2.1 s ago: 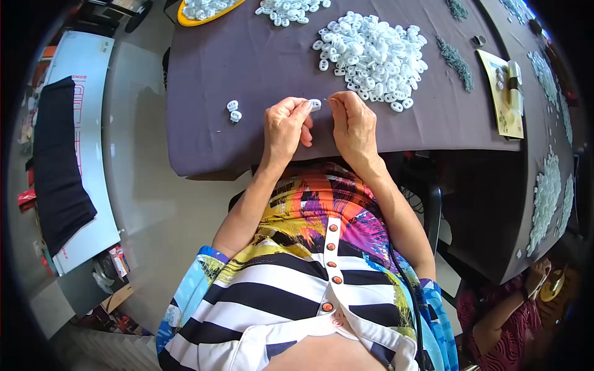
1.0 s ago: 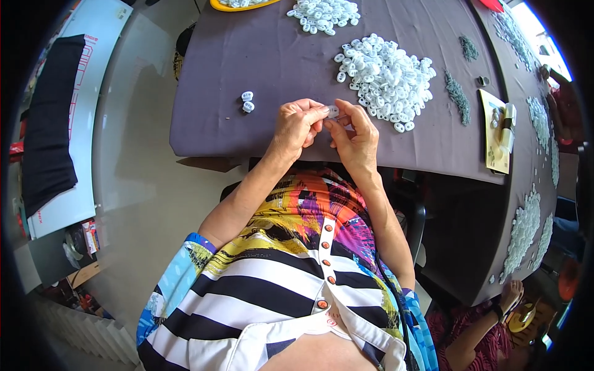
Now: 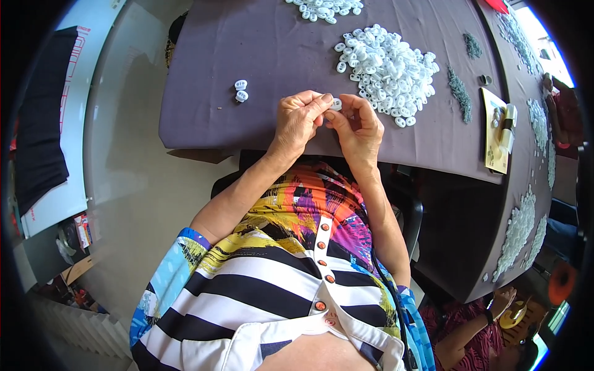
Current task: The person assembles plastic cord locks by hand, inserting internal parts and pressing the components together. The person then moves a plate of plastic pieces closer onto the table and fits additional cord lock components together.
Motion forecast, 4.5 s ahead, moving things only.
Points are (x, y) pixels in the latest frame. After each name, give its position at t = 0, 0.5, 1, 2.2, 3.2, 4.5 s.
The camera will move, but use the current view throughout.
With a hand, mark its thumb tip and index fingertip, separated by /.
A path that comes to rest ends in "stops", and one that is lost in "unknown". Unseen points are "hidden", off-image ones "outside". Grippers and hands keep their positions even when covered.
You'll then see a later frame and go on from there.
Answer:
white plastic cord lock: (335, 104) (331, 101) (331, 101) (334, 94) (332, 91) (325, 93)
left hand: (329, 95)/(329, 108) (324, 94)/(323, 109) (326, 95)/(327, 108) (331, 91)/(335, 96) (326, 88)/(333, 93) (321, 98)/(323, 86)
right hand: (331, 111)/(340, 99) (331, 112)/(336, 103) (329, 110)/(336, 105) (338, 97)/(336, 99) (335, 96)/(332, 102) (347, 115)/(346, 112)

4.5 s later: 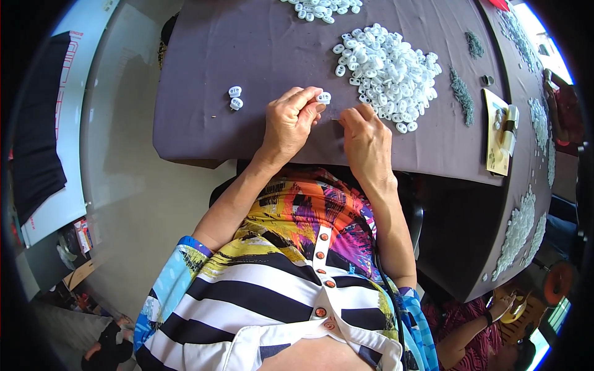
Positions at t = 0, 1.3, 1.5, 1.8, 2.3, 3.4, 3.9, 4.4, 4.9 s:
white plastic cord lock: (323, 97) (332, 103) (331, 103) (331, 104) (332, 107) (330, 107) stops
thin metal pin: (335, 120) hidden hidden (340, 104) hidden hidden hidden hidden hidden
left hand: (320, 103)/(321, 91) (325, 104)/(331, 95) (325, 101)/(330, 96) stops
right hand: (346, 120)/(345, 117) (342, 101)/(340, 100) (344, 104)/(342, 102) (348, 108)/(346, 105) (344, 110)/(342, 105) (340, 110)/(339, 107) stops

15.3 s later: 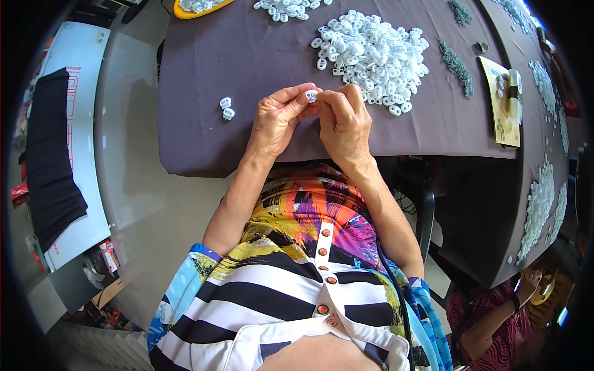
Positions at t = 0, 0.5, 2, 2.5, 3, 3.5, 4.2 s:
left hand: (303, 95)/(312, 86) (303, 92)/(312, 86) (316, 96)/(319, 94) (318, 100)/(322, 97) (316, 98)/(320, 94) stops

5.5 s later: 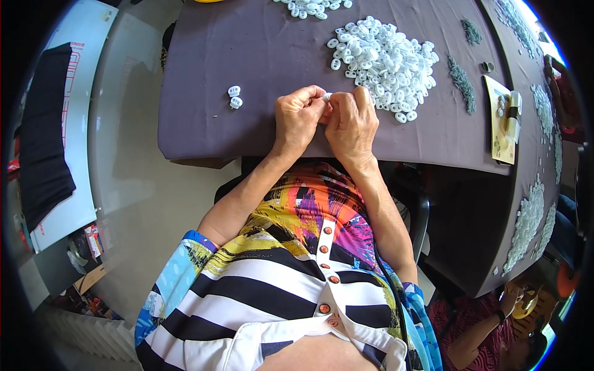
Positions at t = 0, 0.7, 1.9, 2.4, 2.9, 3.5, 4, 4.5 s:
white plastic cord lock: (327, 96) (326, 96) (327, 97) (325, 96) (328, 97) (334, 104) (336, 106) (330, 96)
right hand: (336, 106)/(336, 102) (337, 106)/(336, 98) (337, 104)/(337, 103) (335, 104)/(338, 103) (355, 102)/(357, 98) (332, 113)/(332, 93) (339, 111)/(334, 97) (338, 110)/(344, 88)

